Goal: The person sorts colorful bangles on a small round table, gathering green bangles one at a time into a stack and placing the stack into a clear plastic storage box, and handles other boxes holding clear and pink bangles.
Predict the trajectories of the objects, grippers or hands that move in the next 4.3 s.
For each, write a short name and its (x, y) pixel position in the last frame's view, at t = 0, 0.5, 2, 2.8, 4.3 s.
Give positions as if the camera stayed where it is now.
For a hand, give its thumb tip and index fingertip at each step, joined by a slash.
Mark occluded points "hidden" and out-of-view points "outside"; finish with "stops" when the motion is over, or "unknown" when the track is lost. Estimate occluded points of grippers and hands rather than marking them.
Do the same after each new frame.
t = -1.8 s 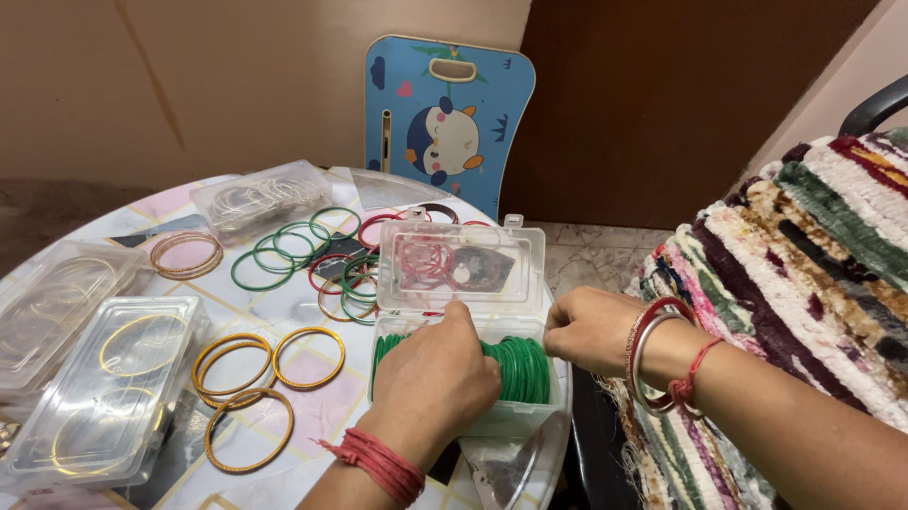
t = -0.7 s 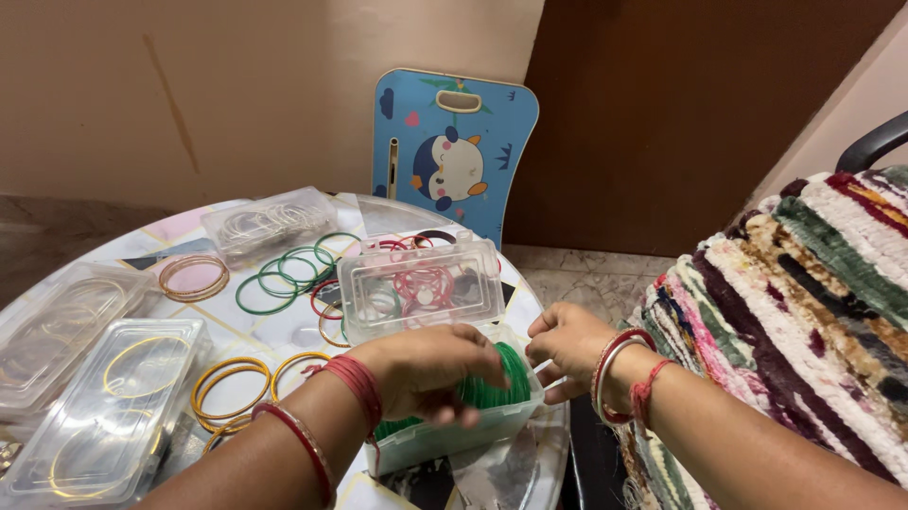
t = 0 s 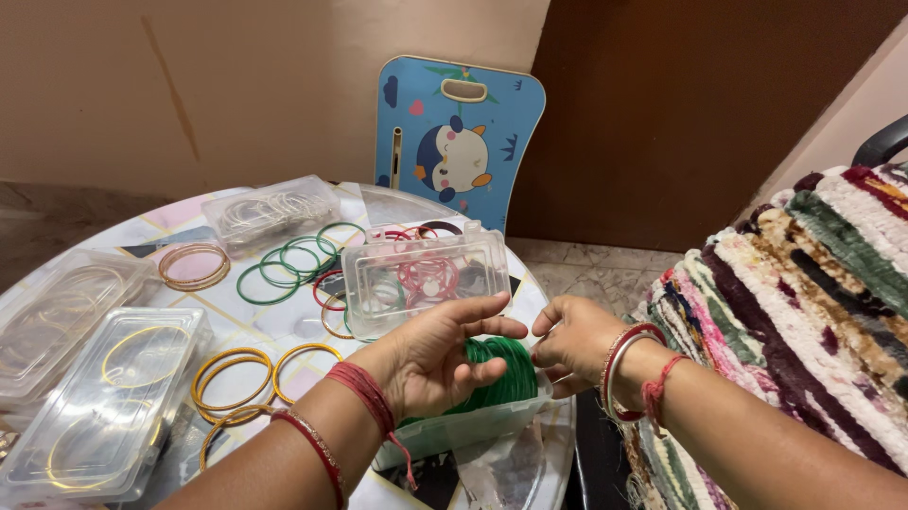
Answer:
left hand: (498, 295)/(513, 330) (491, 283)/(513, 331) (478, 270)/(505, 322) (489, 291)/(502, 324) (491, 302)/(497, 344)
right hand: (530, 357)/(537, 334) (536, 350)/(529, 347) (531, 327)/(531, 344) (522, 345)/(529, 360) (504, 304)/(502, 355)

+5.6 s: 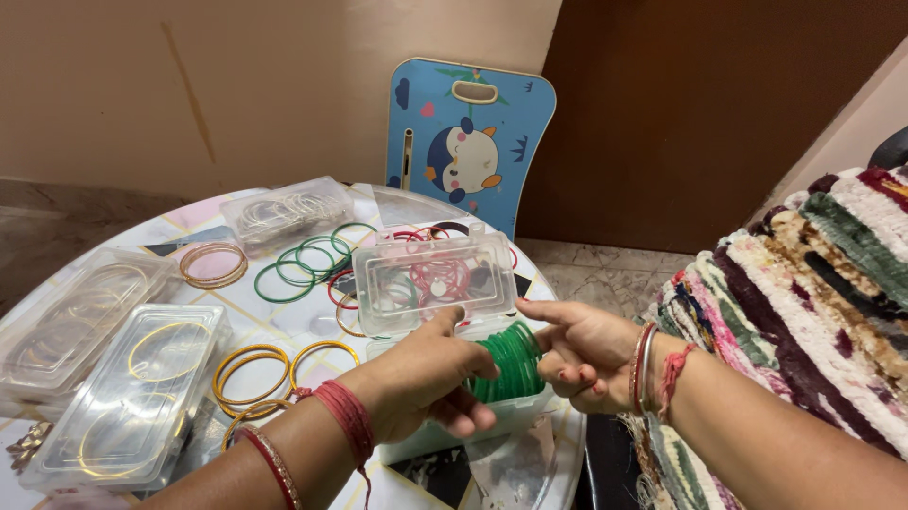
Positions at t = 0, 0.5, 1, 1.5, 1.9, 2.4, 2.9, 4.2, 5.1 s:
stack of green bangles: (506, 361) (502, 366) (495, 367) (494, 372) (491, 373) (498, 367) (516, 369) (505, 367) (509, 365)
left hand: (489, 369)/(458, 316) (480, 374)/(455, 314) (451, 371)/(449, 341) (461, 379)/(450, 352) (449, 371)/(452, 368) (443, 364)/(451, 352) (513, 375)/(509, 354) (451, 395)/(450, 368) (466, 400)/(473, 350)
right hand: (522, 300)/(524, 353) (526, 340)/(533, 366) (523, 358)/(546, 362) (520, 362)/(519, 344) (514, 376)/(479, 354) (530, 336)/(510, 320) (529, 337)/(519, 344) (522, 337)/(518, 339) (533, 335)/(536, 312)

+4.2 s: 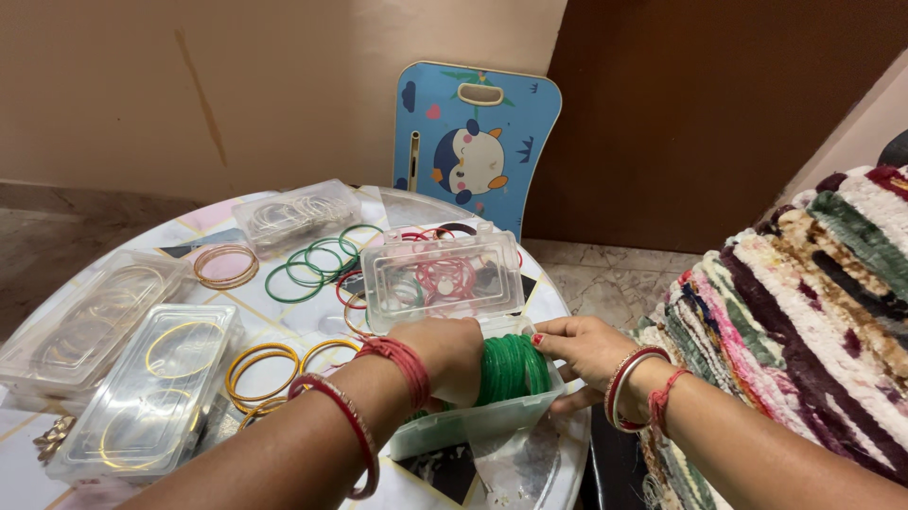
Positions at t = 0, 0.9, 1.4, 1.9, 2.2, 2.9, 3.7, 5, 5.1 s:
clear plastic box with hinged lid: (458, 344) (460, 349) (457, 344) (457, 348) (456, 346) (459, 343) (471, 358) stops
stack of green bangles: (512, 367) (516, 364) (525, 361) (513, 364) (514, 363) (516, 360) (520, 357) (546, 323) (539, 322)
left hand: (459, 394)/(458, 367) (474, 398)/(481, 349) (477, 373)/(480, 370) (479, 351)/(475, 375) (510, 331)/(496, 358) (516, 297)/(529, 332) (504, 275)/(529, 322) (570, 233)/(554, 292) (577, 237)/(558, 292)
right hand: (530, 337)/(526, 339) (541, 336)/(543, 312) (545, 321)/(533, 321) (547, 333)/(536, 333) (541, 336)/(532, 337) (544, 337)/(533, 336) (551, 304)/(550, 330) (559, 254)/(497, 292) (562, 261)/(498, 287)

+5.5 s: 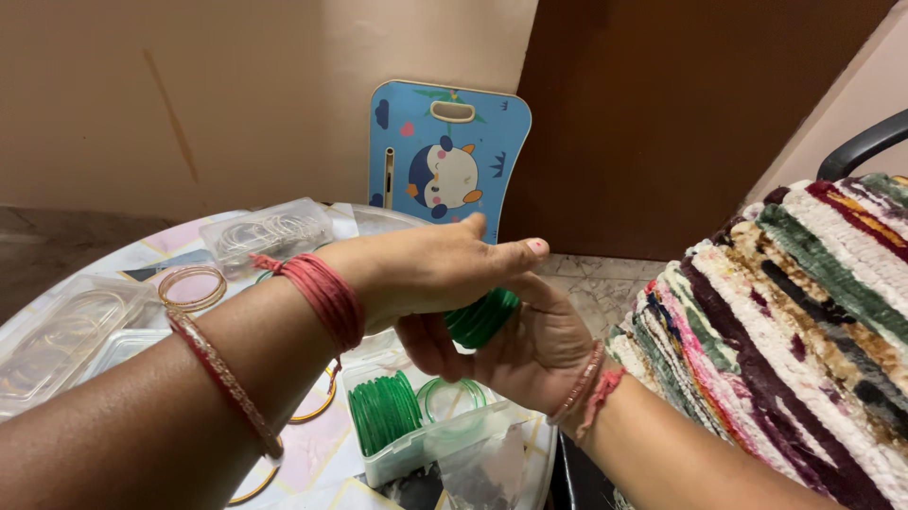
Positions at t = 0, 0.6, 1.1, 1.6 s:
stack of green bangles: (481, 315) (454, 279) (518, 264) (522, 276)
left hand: (538, 243)/(467, 235) (460, 185)/(468, 282) (449, 314)/(451, 319) (437, 410)/(444, 410)
right hand: (504, 258)/(445, 275) (421, 269)/(418, 277) (524, 239)/(524, 241) (528, 249)/(529, 252)

